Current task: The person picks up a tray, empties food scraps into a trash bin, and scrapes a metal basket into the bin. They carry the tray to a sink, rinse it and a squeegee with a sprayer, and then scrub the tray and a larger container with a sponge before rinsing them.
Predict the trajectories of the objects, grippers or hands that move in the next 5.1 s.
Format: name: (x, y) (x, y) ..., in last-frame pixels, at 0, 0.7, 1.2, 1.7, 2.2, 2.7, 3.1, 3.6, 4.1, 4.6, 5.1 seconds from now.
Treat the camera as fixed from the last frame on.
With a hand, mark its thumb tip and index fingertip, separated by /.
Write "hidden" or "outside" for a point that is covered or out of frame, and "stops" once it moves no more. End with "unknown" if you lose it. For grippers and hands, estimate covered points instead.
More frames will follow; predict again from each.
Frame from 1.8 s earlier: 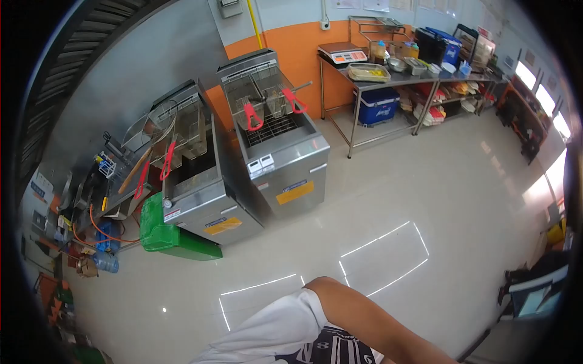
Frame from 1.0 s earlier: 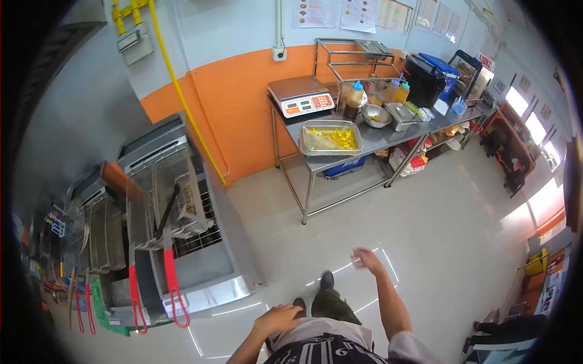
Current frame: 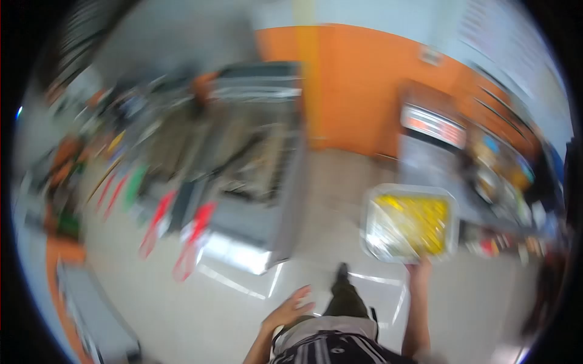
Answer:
stainless steel tray: (410, 224) (192, 317) (117, 303) (90, 267) (82, 219) (85, 184) (97, 169) (104, 167) (108, 163) (111, 165) (113, 165)
wire mesh basket: (410, 223) (190, 318) (116, 302) (89, 265) (81, 219) (84, 184) (97, 169) (103, 166) (107, 163) (111, 165) (112, 164)
clear plastic wrap: (390, 230) (187, 336) (107, 315) (87, 279) (78, 235) (76, 202) (83, 185) (85, 170) (91, 167) (96, 166) (99, 169)
left hand: (313, 303)/(308, 287) (188, 347)/(191, 337) (130, 325)/(133, 318) (88, 285)/(91, 278) (76, 236)/(79, 230) (77, 198)/(80, 195) (85, 180)/(90, 179) (91, 172)/(97, 169) (95, 164)/(99, 163) (99, 165)/(103, 165) (102, 160)/(105, 162)
right hand: (422, 249)/(413, 247) (192, 332)/(195, 329) (108, 314)/(101, 304) (89, 282)/(87, 276) (78, 238)/(78, 235) (76, 204)/(77, 204) (84, 189)/(84, 186) (86, 173)/(87, 175) (92, 171)/(95, 171) stops

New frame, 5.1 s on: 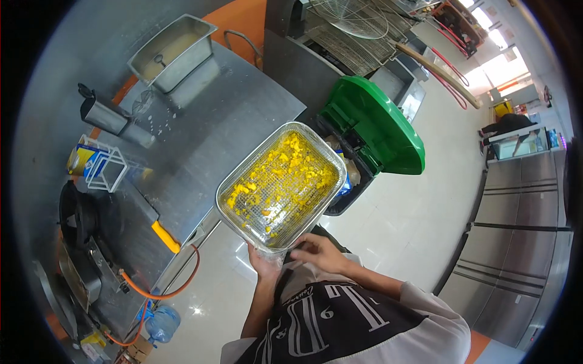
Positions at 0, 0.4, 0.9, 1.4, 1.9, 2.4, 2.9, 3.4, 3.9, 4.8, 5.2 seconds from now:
stainless steel tray: (281, 187) (300, 187) (311, 185) (271, 163) (337, 167) (345, 164) (355, 177) (349, 205) (343, 182) (326, 205) (321, 205)
wire mesh basket: (281, 186) (300, 186) (312, 183) (271, 162) (301, 163) (329, 165) (356, 168) (350, 200) (341, 199) (324, 199) (322, 199)
clear plastic wrap: (265, 260) (283, 251) (292, 244) (247, 227) hidden hidden hidden hidden hidden (344, 229) (336, 235)
left hand: (246, 237)/(259, 220) (259, 228)/(269, 214) (272, 219)/(274, 205) (230, 203)/(234, 191) (338, 200)/(340, 181) (332, 210)/(322, 187) (233, 260)/(227, 257) (260, 262)/(255, 257) (311, 231)/(305, 214) (306, 221)/(311, 214) (302, 231)/(309, 220)
right hand: (294, 248)/(297, 245) (312, 221)/(306, 226) (324, 217)/(314, 221) (332, 205)/(330, 197) (340, 184)/(345, 180) (344, 175)/(360, 171) (370, 196)/(379, 183) (365, 226)/(371, 214) (347, 212)/(359, 205) (317, 243)/(326, 233) (319, 231)/(321, 226)

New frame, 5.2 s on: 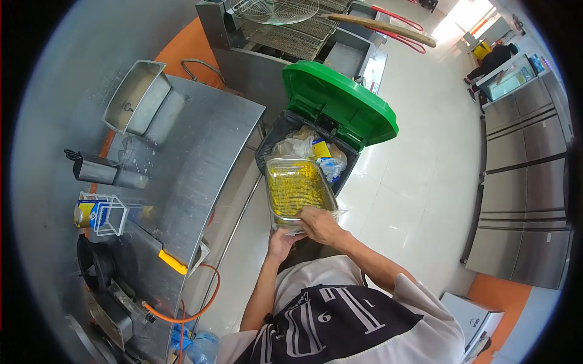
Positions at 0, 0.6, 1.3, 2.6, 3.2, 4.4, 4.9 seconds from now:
stainless steel tray: (300, 196) (306, 194) (285, 192) (305, 164) (300, 164) (295, 129) (308, 148)
wire mesh basket: (297, 189) (308, 164) (339, 147) (311, 150) (303, 153) (345, 156) (348, 162)
clear plastic wrap: (323, 221) (319, 221) (312, 218) (325, 196) (318, 197) hidden hidden
left hand: (287, 226)/(293, 214) (299, 224)/(288, 202) (285, 224)/(267, 201) (305, 177)/(298, 156) (297, 178)/(287, 161) (289, 171)/(290, 146) (291, 172)/(295, 150)
right hand: (300, 222)/(301, 216) (331, 165)/(330, 168) (343, 153)/(352, 153) (312, 153)/(317, 155) (305, 164)/(314, 168) (365, 156)/(362, 161) (370, 166)/(366, 169)

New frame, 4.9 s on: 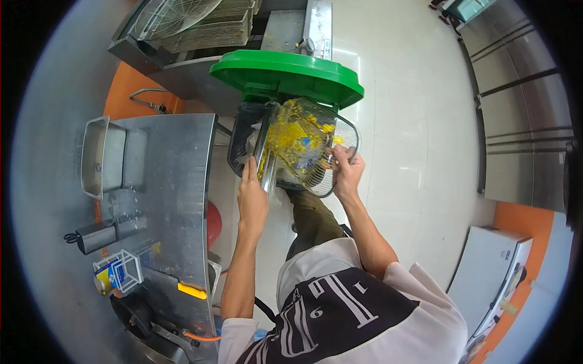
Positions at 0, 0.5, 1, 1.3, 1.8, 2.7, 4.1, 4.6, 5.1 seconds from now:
stainless steel tray: (263, 148) (263, 154) (261, 152) (255, 148) (269, 158) (260, 171) (233, 175) (242, 169) (254, 158)
wire mesh basket: (312, 147) (320, 151) (318, 148) (321, 152) (321, 164) (325, 162) (302, 168) (304, 161) (304, 161)
clear plastic wrap: hidden (273, 169) (272, 159) (271, 179) (271, 188) (271, 201) (253, 209) (266, 197) (262, 197)
crumpled white wiping scrap: hidden hidden hidden hidden hidden hidden hidden (278, 129) (229, 166)
left hand: (255, 181)/(251, 155) (252, 186)/(248, 164) (251, 183)/(247, 159) (246, 184)/(241, 159) (258, 190)/(257, 166) (237, 194)/(240, 178) (215, 215)/(208, 195) (225, 210)/(220, 196) (234, 189)/(234, 171)
right hand: (339, 145)/(337, 148) (331, 155)/(329, 155) (327, 150)/(326, 150) (333, 152)/(331, 153) (330, 159)/(336, 170) (333, 162)/(335, 169) (287, 208)/(294, 194) (276, 129)/(279, 126) (233, 175)/(228, 171)

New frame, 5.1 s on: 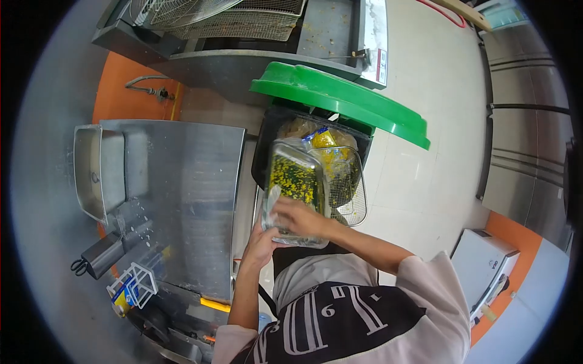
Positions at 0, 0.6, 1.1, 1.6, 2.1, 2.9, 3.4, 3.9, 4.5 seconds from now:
stainless steel tray: (297, 193) (305, 190) (298, 175) (305, 182) (295, 164) (313, 180) (311, 187) (294, 177) (302, 181)
clear plastic wrap: (308, 239) (312, 230) (311, 225) (311, 220) (314, 219) (320, 218) (317, 225) (296, 221) (308, 221)
crumpled white wiping scrap: (271, 206) (289, 164) (277, 182) (299, 156) (286, 176) (301, 144) (290, 134) (273, 169) (284, 137)
left hand: (278, 231)/(272, 204) (288, 220)/(282, 188) (283, 210)/(282, 180) (289, 214)/(286, 182) (283, 203)/(274, 167) (295, 216)/(292, 179) (293, 220)/(289, 183) (274, 212)/(270, 178) (278, 218)/(275, 182)
right hand: (278, 217)/(272, 212) (287, 175)/(284, 170) (285, 202)/(280, 192) (299, 172)/(296, 166) (293, 191)/(289, 182) (304, 167)/(301, 159) (298, 147)/(294, 137) (273, 182)/(270, 177) (287, 155)/(285, 146)

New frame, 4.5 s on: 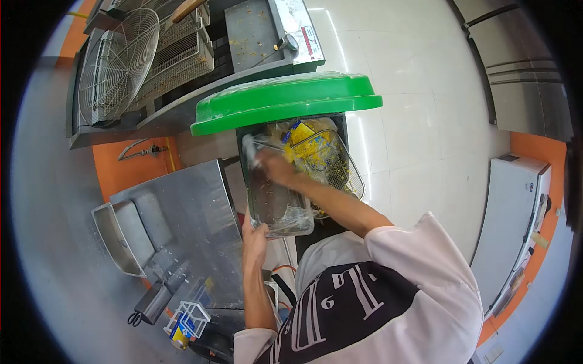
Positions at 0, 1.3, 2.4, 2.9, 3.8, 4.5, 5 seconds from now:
stainless steel tray: (276, 186) (247, 172) (260, 184) (256, 197) (268, 191) (279, 181) (289, 175)
clear plastic wrap: (295, 219) (260, 199) (276, 212) (271, 228) (268, 157) (255, 155) (262, 148)
crumpled white wiping scrap: (251, 152) (289, 132) (296, 131) (300, 129) hidden hidden hidden
left hand: (266, 226)/(254, 196) (248, 215)/(235, 181) (249, 234)/(245, 203) (238, 247)/(230, 217) (254, 236)/(262, 208) (281, 203)/(270, 182) (268, 158)/(270, 150)
right hand: (263, 165)/(258, 159) (287, 139)/(291, 131) (284, 139)/(283, 147) (245, 146)/(244, 133) (250, 144)/(257, 146) (285, 172)/(285, 175) (294, 163)/(292, 166)

